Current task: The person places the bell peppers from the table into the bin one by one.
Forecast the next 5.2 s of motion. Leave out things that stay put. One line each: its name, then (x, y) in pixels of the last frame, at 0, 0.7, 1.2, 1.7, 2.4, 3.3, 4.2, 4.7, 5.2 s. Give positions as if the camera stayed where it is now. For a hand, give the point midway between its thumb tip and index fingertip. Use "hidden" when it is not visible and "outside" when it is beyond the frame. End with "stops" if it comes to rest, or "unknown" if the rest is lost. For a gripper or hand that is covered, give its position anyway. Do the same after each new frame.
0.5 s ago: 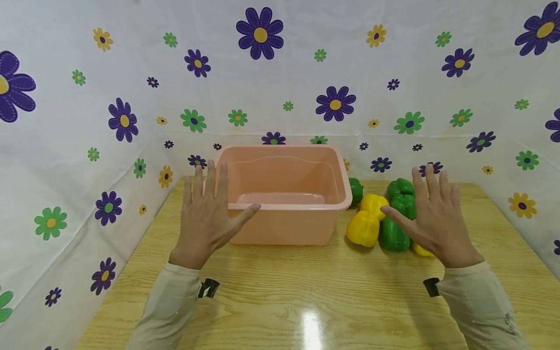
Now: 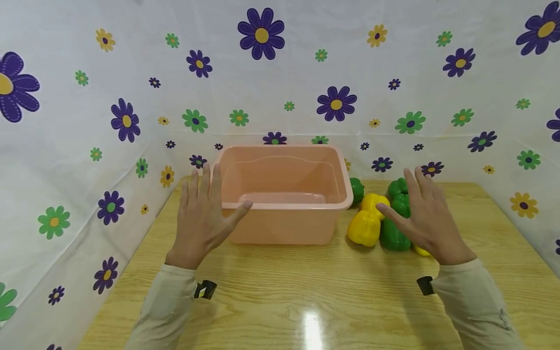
right hand: (377, 186) (351, 184) (336, 187) (329, 190) (327, 191) unknown

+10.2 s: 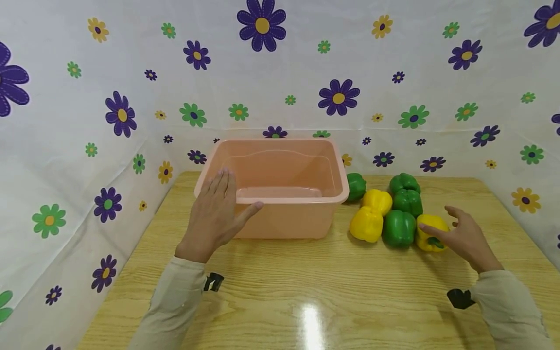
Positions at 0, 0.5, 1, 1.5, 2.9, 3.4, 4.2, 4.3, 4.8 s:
yellow bell pepper: (432, 233) (432, 233) (432, 233) (431, 232) (433, 232) (435, 231) (441, 220) (440, 218) (437, 208)
right hand: (416, 212) (414, 218) (413, 221) (411, 222) (413, 224) (415, 223) (420, 212) (420, 210) (415, 202)

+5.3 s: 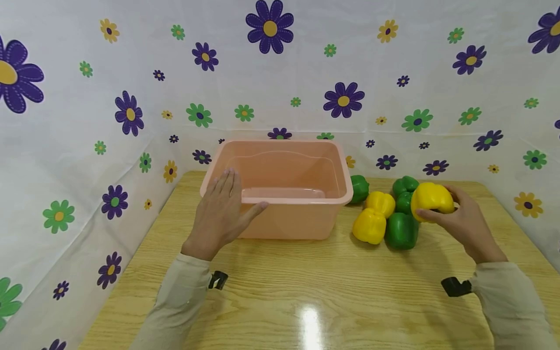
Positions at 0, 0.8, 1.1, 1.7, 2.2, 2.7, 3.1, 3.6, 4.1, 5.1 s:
yellow bell pepper: (432, 200) (411, 184) (403, 178) (386, 168) (377, 162) (370, 160) (365, 158) (359, 158) (352, 160) (345, 162)
right hand: (410, 195) (391, 179) (383, 173) (368, 164) (360, 158) (354, 155) (348, 154) (342, 154) (337, 156) (329, 160)

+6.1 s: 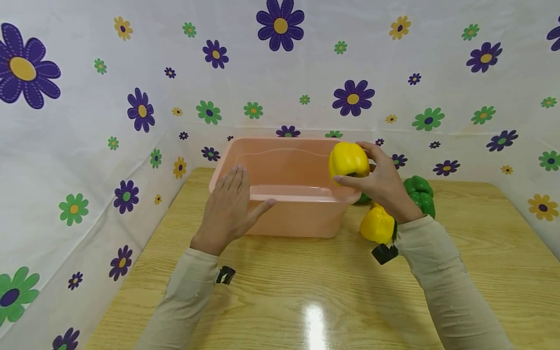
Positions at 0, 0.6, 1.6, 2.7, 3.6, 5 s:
yellow bell pepper: (349, 162) (347, 164) (342, 166) (340, 167) (264, 192) (264, 192)
right hand: (333, 161) (331, 163) (326, 165) (323, 165) (325, 162) (370, 156)

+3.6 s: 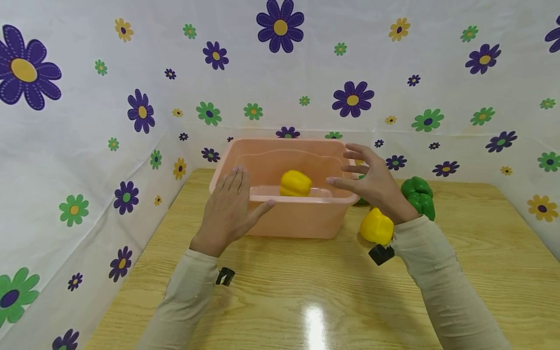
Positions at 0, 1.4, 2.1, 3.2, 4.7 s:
right hand: (325, 163) (370, 157) (391, 169) (400, 201) (400, 219)

